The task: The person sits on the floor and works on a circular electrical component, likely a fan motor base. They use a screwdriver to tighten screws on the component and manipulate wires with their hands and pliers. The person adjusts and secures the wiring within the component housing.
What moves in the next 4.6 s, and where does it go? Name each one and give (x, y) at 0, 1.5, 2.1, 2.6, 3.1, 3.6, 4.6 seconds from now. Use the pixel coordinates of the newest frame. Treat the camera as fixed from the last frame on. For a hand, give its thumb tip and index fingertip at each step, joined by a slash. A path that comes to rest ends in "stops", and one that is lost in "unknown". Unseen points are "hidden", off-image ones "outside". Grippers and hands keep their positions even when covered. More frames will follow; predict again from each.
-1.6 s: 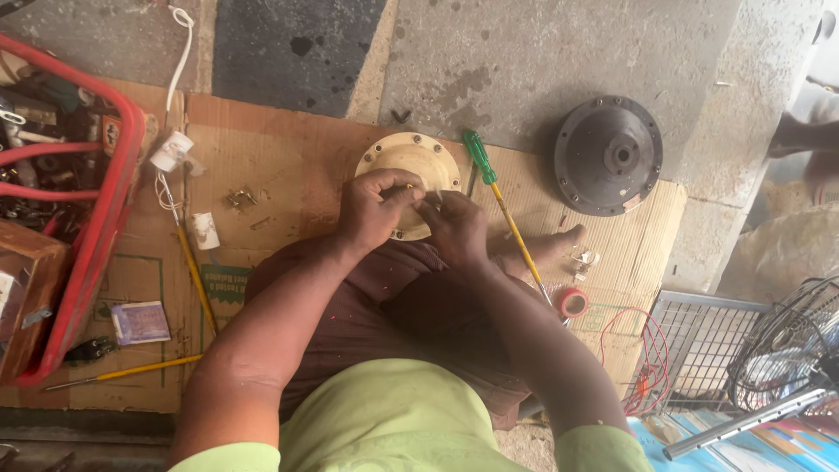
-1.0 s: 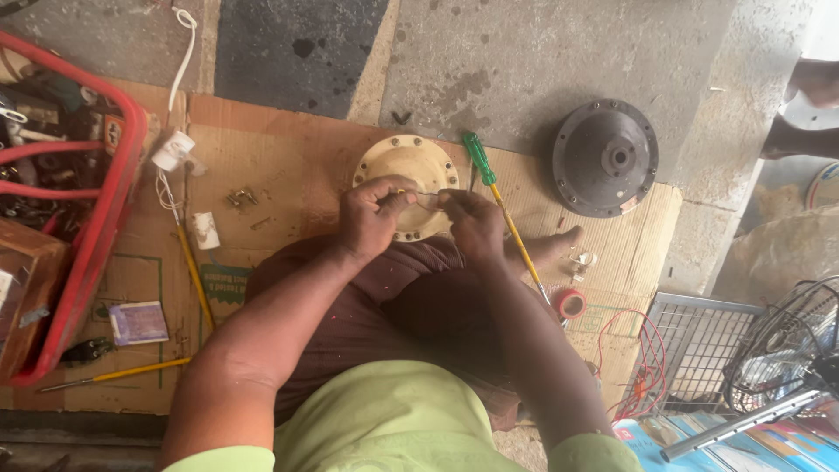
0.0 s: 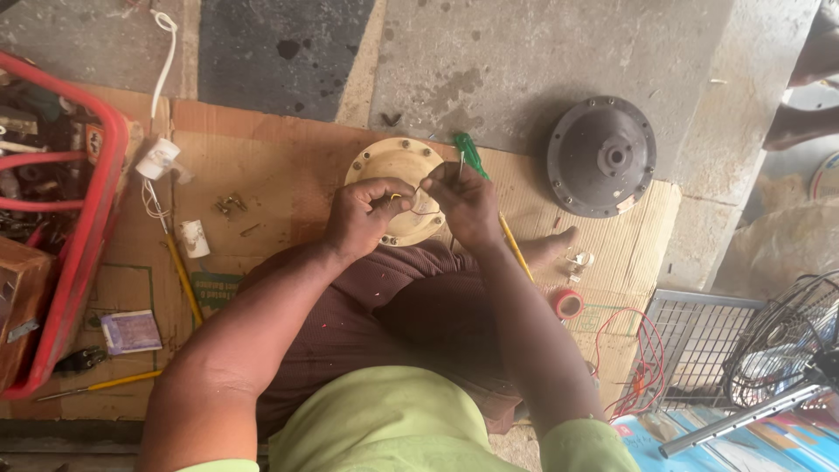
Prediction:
short yellow-handled screwdriver: (459, 176) (437, 200) (446, 223) (443, 211) (440, 199) (438, 187) (426, 235)
thin yellow motor wire: (405, 197) (392, 216) (393, 214) (396, 211) (393, 203) (386, 196) (384, 210)
left hand: (410, 202)/(413, 196) (401, 222)/(403, 211) (402, 215)/(402, 210) (401, 214)/(402, 210) (401, 207)/(403, 202) (397, 199)/(400, 195) (397, 213)/(396, 205)
right hand: (426, 184)/(430, 182) (411, 192)/(415, 176) (417, 225)/(419, 211) (417, 223)/(416, 211) (421, 214)/(420, 199) (416, 219)/(412, 208) (407, 211)/(411, 213)

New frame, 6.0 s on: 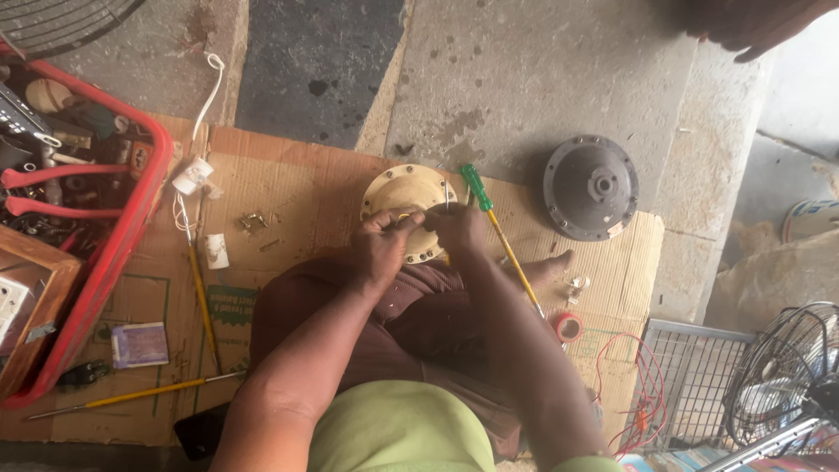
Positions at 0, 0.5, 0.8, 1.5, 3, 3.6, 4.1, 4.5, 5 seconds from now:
short yellow-handled screwdriver: hidden hidden (448, 227) hidden (456, 232) (451, 227) (464, 267) (463, 208) (448, 265)
thin yellow motor wire: (406, 212) (404, 216) (403, 215) (398, 208) (423, 207) stops
left hand: (418, 216)/(417, 212) (412, 217)/(412, 215) (410, 215)/(412, 212) (413, 208)/(415, 205) (270, 191)/(246, 160) (435, 219)/(435, 215) (437, 222)/(441, 221) (466, 264)/(472, 259) (432, 223)/(375, 174)
right hand: (427, 215)/(431, 215) (422, 224)/(425, 218) (422, 224)/(425, 218) (413, 237)/(421, 230) (439, 226)/(444, 222) (455, 224)/(455, 223) (449, 236)/(444, 232) (437, 227)/(440, 215) (435, 246)/(429, 233)

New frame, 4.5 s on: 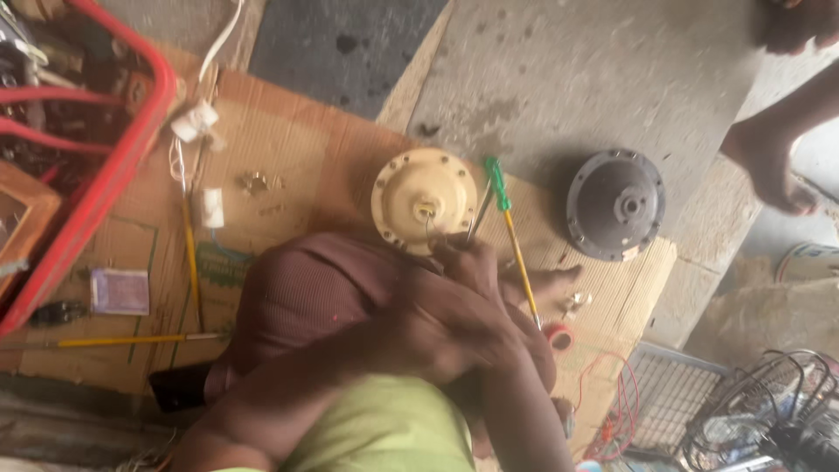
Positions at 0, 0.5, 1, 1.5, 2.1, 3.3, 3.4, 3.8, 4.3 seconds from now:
short yellow-handled screwdriver: (468, 233) (441, 290) (470, 242) (488, 208) (467, 235) (480, 264) (481, 254) (483, 234) (466, 239)
thin yellow motor wire: (422, 210) (422, 210) (427, 220) (436, 206) (439, 198) (439, 213) (437, 212) stops
left hand: (463, 316)/(470, 307) (432, 240)/(379, 177) (436, 231)/(436, 214) (435, 214)/(443, 204) (445, 209)/(446, 191) (445, 220)/(446, 205) (444, 220)/(447, 207) (443, 224)/(444, 205) (436, 230)/(441, 209)
right hand: (437, 250)/(443, 235) (431, 268)/(427, 251) (438, 236)/(441, 232) (462, 207)/(466, 206) (465, 202)/(468, 198) (465, 232)/(464, 223) (460, 217)/(459, 212) (449, 219)/(449, 214) (457, 199)/(460, 194)

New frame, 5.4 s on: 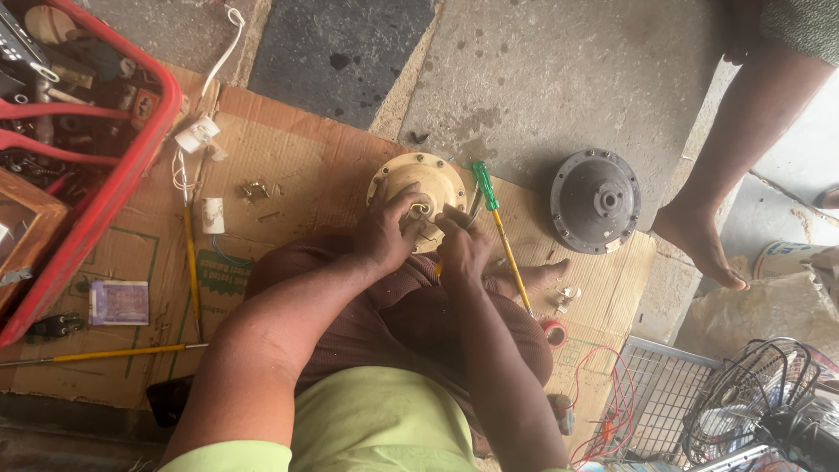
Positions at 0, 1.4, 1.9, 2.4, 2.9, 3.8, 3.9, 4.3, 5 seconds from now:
short yellow-handled screwdriver: (451, 252) (450, 232) (447, 226) (441, 257) (442, 249) (430, 246) (431, 247) (439, 234) (433, 240)
thin yellow motor wire: (418, 208) (417, 207) (419, 205) (419, 207) (415, 210) (408, 213) stops
left hand: (421, 226)/(424, 199) (418, 222)/(422, 198) (416, 218)/(419, 194) (417, 217)/(420, 195) (411, 222)/(414, 198) (406, 222)/(407, 202) (407, 221)/(407, 201) (403, 221)/(404, 196) (400, 220)/(401, 204)
right hand: (442, 219)/(446, 208) (426, 226)/(426, 223) (426, 215)/(429, 212) (425, 221)/(429, 218) (417, 220)/(418, 210) (404, 238)/(405, 217) (411, 214)/(414, 209) (420, 219)/(419, 216) (414, 214)/(413, 209)

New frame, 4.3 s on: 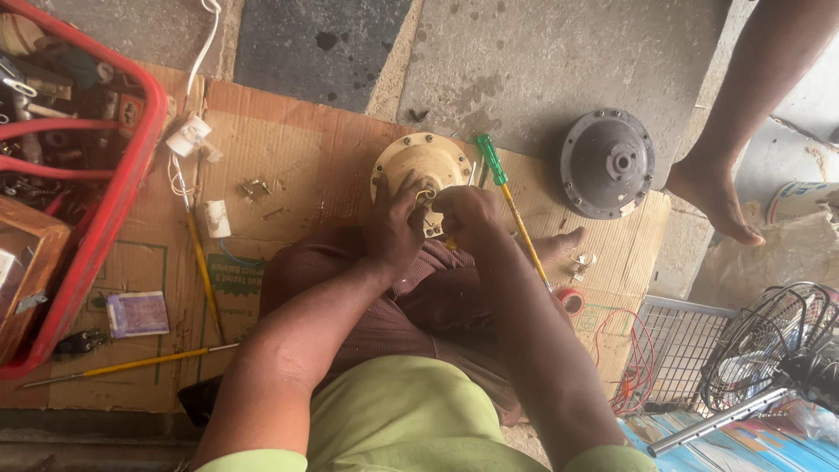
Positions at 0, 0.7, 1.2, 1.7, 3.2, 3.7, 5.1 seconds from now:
short yellow-handled screwdriver: (460, 214) (455, 220) (455, 218) (446, 214) (454, 173) (470, 205) (474, 195)
thin yellow motor wire: (425, 194) (420, 195) (413, 190) (420, 187) (423, 173) (431, 188) (444, 165)
left hand: (423, 204)/(422, 179) (421, 204)/(419, 186) (419, 201)/(414, 171) (424, 198)/(415, 171) (419, 182)/(421, 158) (438, 202)/(424, 168) (447, 172)/(447, 149)
right hand: (439, 200)/(438, 197) (433, 196)/(432, 190) (422, 177)/(416, 183) (427, 193)/(433, 185) (438, 174)/(435, 168) (445, 192)/(451, 178) (479, 196)/(471, 196)

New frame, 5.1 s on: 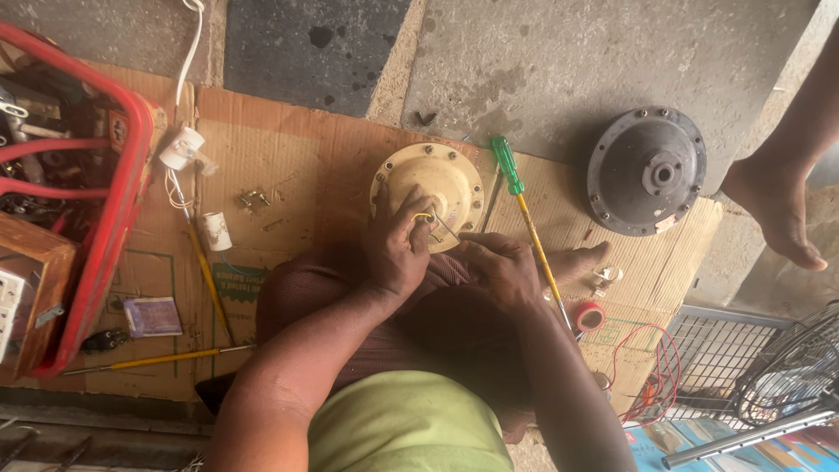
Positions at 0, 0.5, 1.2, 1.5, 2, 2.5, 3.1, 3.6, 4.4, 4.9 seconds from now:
short yellow-handled screwdriver: (461, 241) (467, 246) (465, 251) (462, 246) (465, 248) (466, 243) (514, 234) (491, 204) (429, 230) (435, 239)
left hand: (428, 222)/(426, 201) (425, 221)/(425, 200) (428, 227)/(431, 204) (429, 223)/(429, 204) (428, 223)/(430, 206) (428, 223)/(430, 205) (432, 219)/(436, 206) (424, 218)/(422, 199) stops
right hand: (465, 246)/(460, 240) (475, 244)/(466, 236) (468, 251)/(461, 243) (466, 251)/(460, 242) (471, 251)/(466, 242) (470, 249)/(467, 235) (514, 251)/(519, 229) (492, 216)/(506, 193) (422, 244)/(424, 222) (426, 247)/(434, 230)

